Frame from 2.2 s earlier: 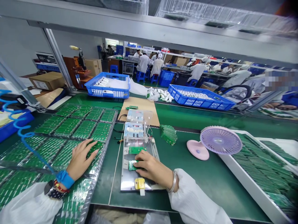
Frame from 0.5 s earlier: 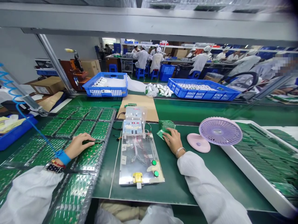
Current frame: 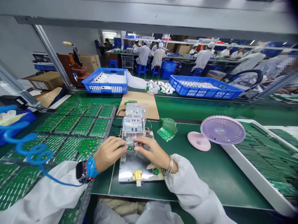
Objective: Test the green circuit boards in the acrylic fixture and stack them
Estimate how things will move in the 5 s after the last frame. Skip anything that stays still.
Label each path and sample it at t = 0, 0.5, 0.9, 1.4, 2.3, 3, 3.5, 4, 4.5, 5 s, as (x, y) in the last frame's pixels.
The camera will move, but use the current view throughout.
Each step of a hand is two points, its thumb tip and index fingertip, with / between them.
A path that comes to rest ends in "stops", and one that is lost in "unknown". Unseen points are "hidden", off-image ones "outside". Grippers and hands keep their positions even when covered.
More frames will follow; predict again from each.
green circuit board: (131, 148) (135, 155) (135, 156) stops
green circuit board: (87, 147) (87, 147) (87, 147) (87, 147) (90, 144) (134, 144) stops
left hand: (125, 149)/(127, 150) (129, 159)/(129, 148) (128, 161)/(129, 152) (128, 162)/(129, 153) (94, 143)/(94, 138) (132, 147)/(134, 141) (128, 148)/(128, 140) (129, 147)/(129, 140) (129, 147)/(129, 140) (113, 141)/(114, 137)
right hand: (135, 148)/(132, 141) (140, 160)/(138, 152) (142, 161)/(139, 153) (145, 162)/(143, 151) (150, 157)/(146, 151) (136, 149)/(135, 142) (144, 147)/(142, 141) (144, 148)/(141, 141) (145, 150)/(142, 139) (144, 116)/(143, 108)

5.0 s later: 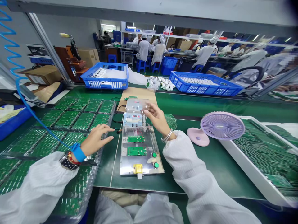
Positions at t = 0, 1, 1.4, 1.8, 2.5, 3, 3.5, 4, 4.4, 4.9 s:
clear acrylic fixture lid: (137, 111) (136, 145) stops
left hand: (114, 136)/(115, 132) (126, 168)/(135, 160) stops
right hand: (145, 111)/(144, 103) (157, 164)/(143, 159) (156, 167)/(142, 159) (153, 134)/(145, 129) (136, 126)/(137, 107) (137, 128)/(137, 108) (133, 126)/(134, 106) unknown

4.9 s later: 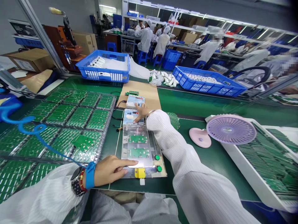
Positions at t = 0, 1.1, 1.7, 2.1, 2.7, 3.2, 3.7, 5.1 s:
left hand: (126, 169)/(137, 162) (126, 169)/(137, 163) (126, 169)/(137, 162) (126, 168)/(137, 162) (127, 167)/(137, 162) (126, 168)/(136, 163) (127, 168)/(137, 162) (124, 165)/(132, 148)
right hand: (134, 124)/(136, 103) (133, 124)/(136, 103) (133, 120)/(137, 102) (152, 132)/(149, 125) (145, 192)/(139, 182) stops

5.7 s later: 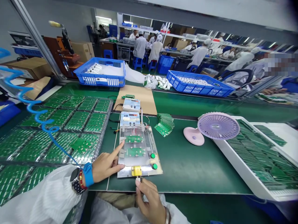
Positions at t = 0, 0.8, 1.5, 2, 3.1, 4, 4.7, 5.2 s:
green circuit board: (136, 152) (136, 152) (136, 152) (146, 141) hidden hidden hidden hidden
green circuit board: (134, 139) (134, 139) (133, 138) (145, 138) hidden hidden hidden hidden
clear acrylic fixture lid: (135, 146) (135, 122) (135, 111) stops
right hand: (141, 192)/(135, 185) (152, 132)/(149, 118) (134, 144)/(130, 138) (145, 144)/(142, 138) (162, 130)/(165, 112) (160, 129)/(161, 112) (158, 129)/(165, 116) (160, 128)/(166, 113)

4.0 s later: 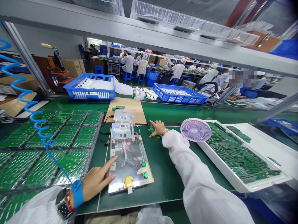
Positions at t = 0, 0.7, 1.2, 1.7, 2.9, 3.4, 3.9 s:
right hand: (150, 138)/(150, 121) (148, 137)/(153, 125) (150, 136)/(154, 121) (150, 138)/(155, 127) (157, 124)/(158, 122) unknown

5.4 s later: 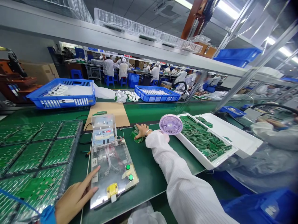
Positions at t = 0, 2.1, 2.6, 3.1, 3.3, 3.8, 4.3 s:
right hand: (134, 141)/(136, 124) (136, 146)/(134, 128) (137, 148)/(134, 127) (139, 132)/(140, 124) (140, 140)/(140, 126) (142, 144)/(141, 128) (144, 142)/(145, 143)

